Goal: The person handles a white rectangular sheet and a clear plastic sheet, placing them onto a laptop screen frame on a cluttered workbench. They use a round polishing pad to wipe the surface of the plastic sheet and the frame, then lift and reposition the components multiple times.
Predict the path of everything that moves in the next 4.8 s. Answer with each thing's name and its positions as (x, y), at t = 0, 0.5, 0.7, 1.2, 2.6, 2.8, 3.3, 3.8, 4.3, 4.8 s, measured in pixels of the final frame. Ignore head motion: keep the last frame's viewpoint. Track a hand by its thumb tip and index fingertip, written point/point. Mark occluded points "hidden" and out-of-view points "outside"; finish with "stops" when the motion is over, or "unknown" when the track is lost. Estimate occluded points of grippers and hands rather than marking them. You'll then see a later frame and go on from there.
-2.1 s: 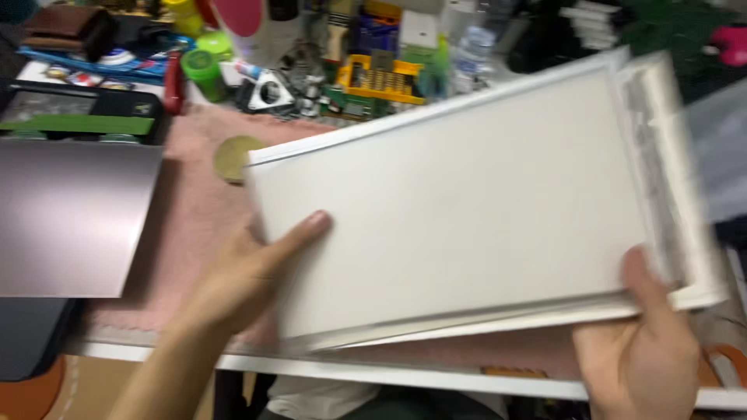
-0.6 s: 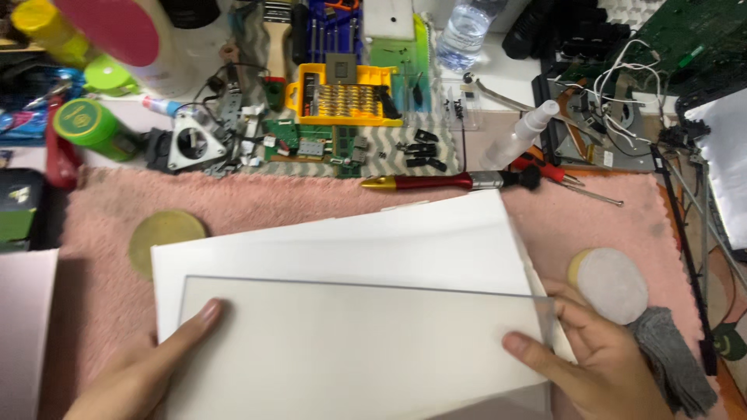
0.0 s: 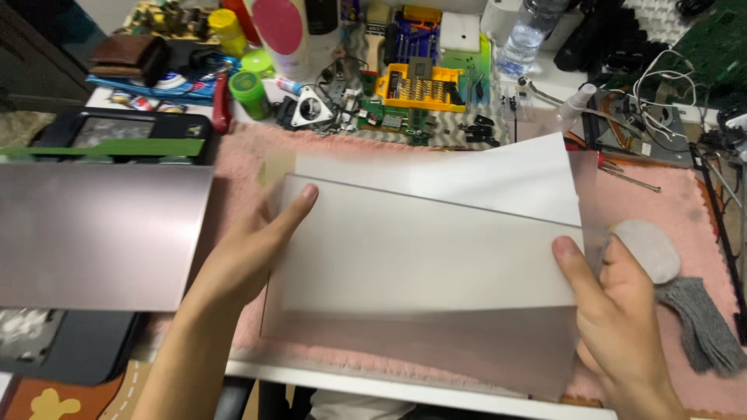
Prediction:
white rectangular sheet: (426, 239) (432, 237) (489, 245) (486, 341) outside outside outside outside outside outside
clear rigid plastic plate: (426, 286) (427, 307) (463, 334) (485, 376) hidden hidden hidden hidden outside hidden
stack of translucent films: (432, 251) (432, 265) (480, 281) (502, 324) hidden hidden hidden hidden hidden hidden
left hand: (309, 189)/(284, 176) (306, 232)/(310, 187) (296, 254)/(275, 216) (335, 358)/(297, 338) (311, 415)/outside (310, 410)/outside outside outside outside outside
right hand: (564, 242)/(559, 225) (589, 252)/(599, 218) (685, 264)/(715, 224) (674, 333)/(676, 292) outside/(604, 412) outside outside outside outside outside

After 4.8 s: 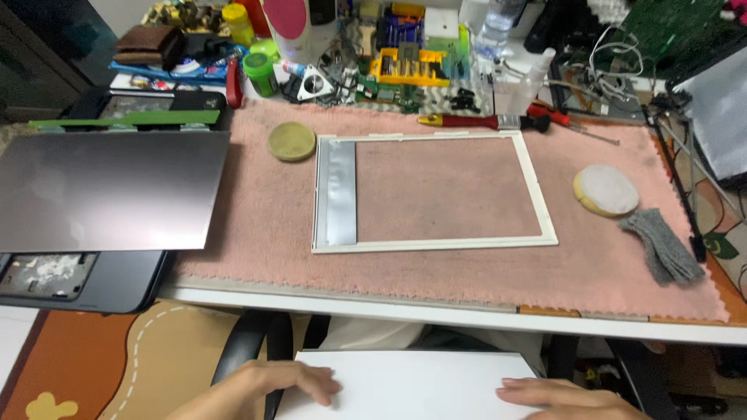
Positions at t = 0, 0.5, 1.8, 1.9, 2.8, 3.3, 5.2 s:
white rectangular sheet: (414, 391) (430, 408) (459, 334) (452, 356) hidden hidden hidden
stack of translucent films: hidden hidden (466, 323) (455, 347) (130, 193) (139, 196) hidden
gray knitted cloth: (663, 246) (663, 246) (663, 246) (663, 246) hidden hidden outside
left hand: (326, 401)/(337, 389) outside (310, 337)/(308, 277) (322, 361)/(309, 298) (8, 194)/outside (7, 202)/outside unknown
right hand: outside outside/(505, 418) (608, 358)/(619, 301) (584, 369)/(583, 327) (210, 188)/(237, 164) (228, 175)/(246, 167) outside

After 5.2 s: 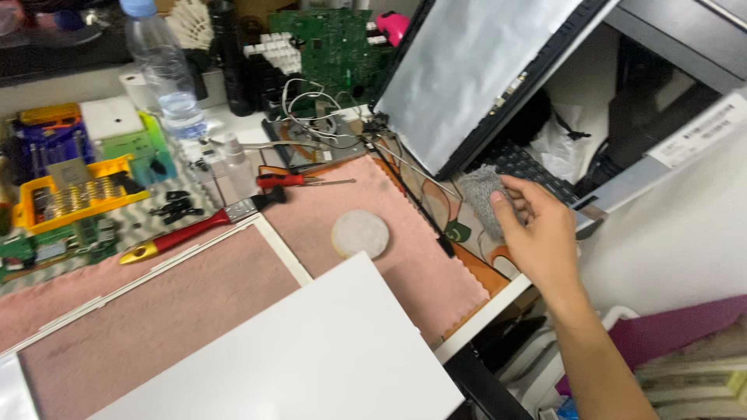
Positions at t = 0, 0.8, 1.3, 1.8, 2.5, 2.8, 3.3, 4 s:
white rectangular sheet: hidden (272, 410) outside (279, 417) outside (272, 413) outside outside
gray knitted cloth: (484, 198) (456, 238) stops
white and yellow round polishing pad: (361, 234) (358, 235) (355, 208) (359, 216) stops
right hand: (497, 198)/(499, 181) (350, 260)/(334, 220) (343, 229)/(341, 186) outside (366, 308)/(356, 262) (410, 289)/(391, 269) (409, 319)/(392, 292) (380, 345)/(363, 312)

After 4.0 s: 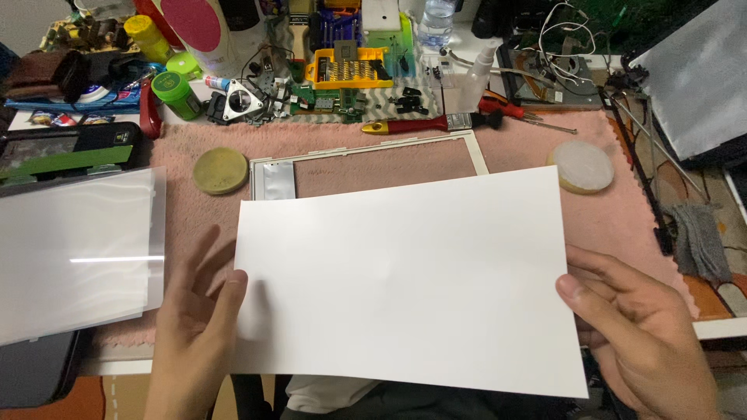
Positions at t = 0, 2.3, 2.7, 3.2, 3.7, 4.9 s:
white rectangular sheet: (403, 280) (456, 241) (442, 228) (441, 248) (442, 245) (382, 190)
left hand: (236, 275)/(218, 229) (219, 267)/(221, 268) (273, 274)/(283, 249) (277, 271)/(257, 238) (269, 273)/(258, 235) (242, 231)/(250, 226)
right hand: (564, 285)/(550, 252) (631, 194)/(619, 136) (592, 242)/(606, 244) (652, 262)/(621, 248) (619, 265)/(632, 239) unknown

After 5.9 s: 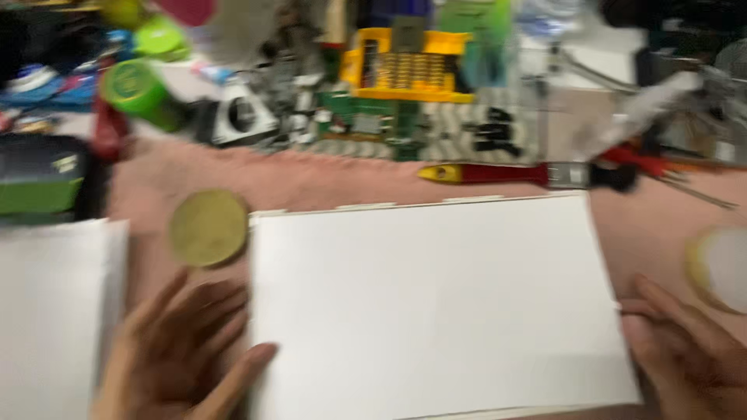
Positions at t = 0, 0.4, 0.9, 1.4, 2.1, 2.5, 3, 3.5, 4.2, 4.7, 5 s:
white rectangular sheet: (432, 309) (355, 287) (385, 293) (414, 290) (407, 291) stops
clear flexible plastic sheet: (61, 321) (61, 321) (61, 321) (61, 321) (61, 321) (61, 321) (61, 321) (61, 321) (61, 321) outside outside
left hand: (264, 356)/(186, 272) (224, 190)/(222, 173) (227, 322)/(207, 300) (253, 341)/(190, 263) (250, 346)/(253, 318) (244, 329)/(241, 318) (230, 330)/(230, 315) (234, 322)/(229, 309) unknown
right hand: (628, 323)/(634, 280) (592, 321)/(591, 292) (574, 319)/(574, 293) (585, 304)/(588, 281) (218, 366)/(226, 259) (413, 307)/(411, 225) (322, 282)/(295, 243) (254, 270)/(227, 239) (131, 342)/(164, 356) (66, 378)/(97, 382) (89, 378)/(91, 346)

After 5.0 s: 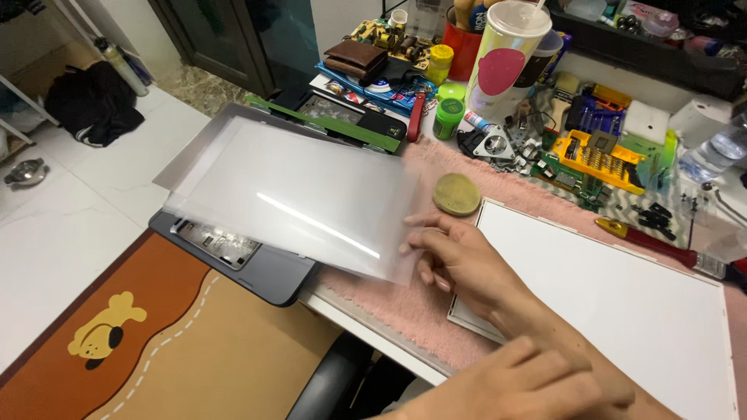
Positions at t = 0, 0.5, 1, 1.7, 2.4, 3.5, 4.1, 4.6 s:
clear flexible plastic sheet: (298, 198) (363, 191) (475, 258) (520, 310) outside outside (561, 395) (510, 354)
left hand: (579, 414)/(618, 392) (613, 409)/(642, 384) outside outside (555, 325)/(546, 238) (497, 253)/(516, 248) (459, 237)/(484, 249) (472, 240)/(494, 258)
right hand: (413, 236)/(404, 225) (494, 254)/(475, 232) outside/(626, 391) outside/(726, 408) outside outside outside outside

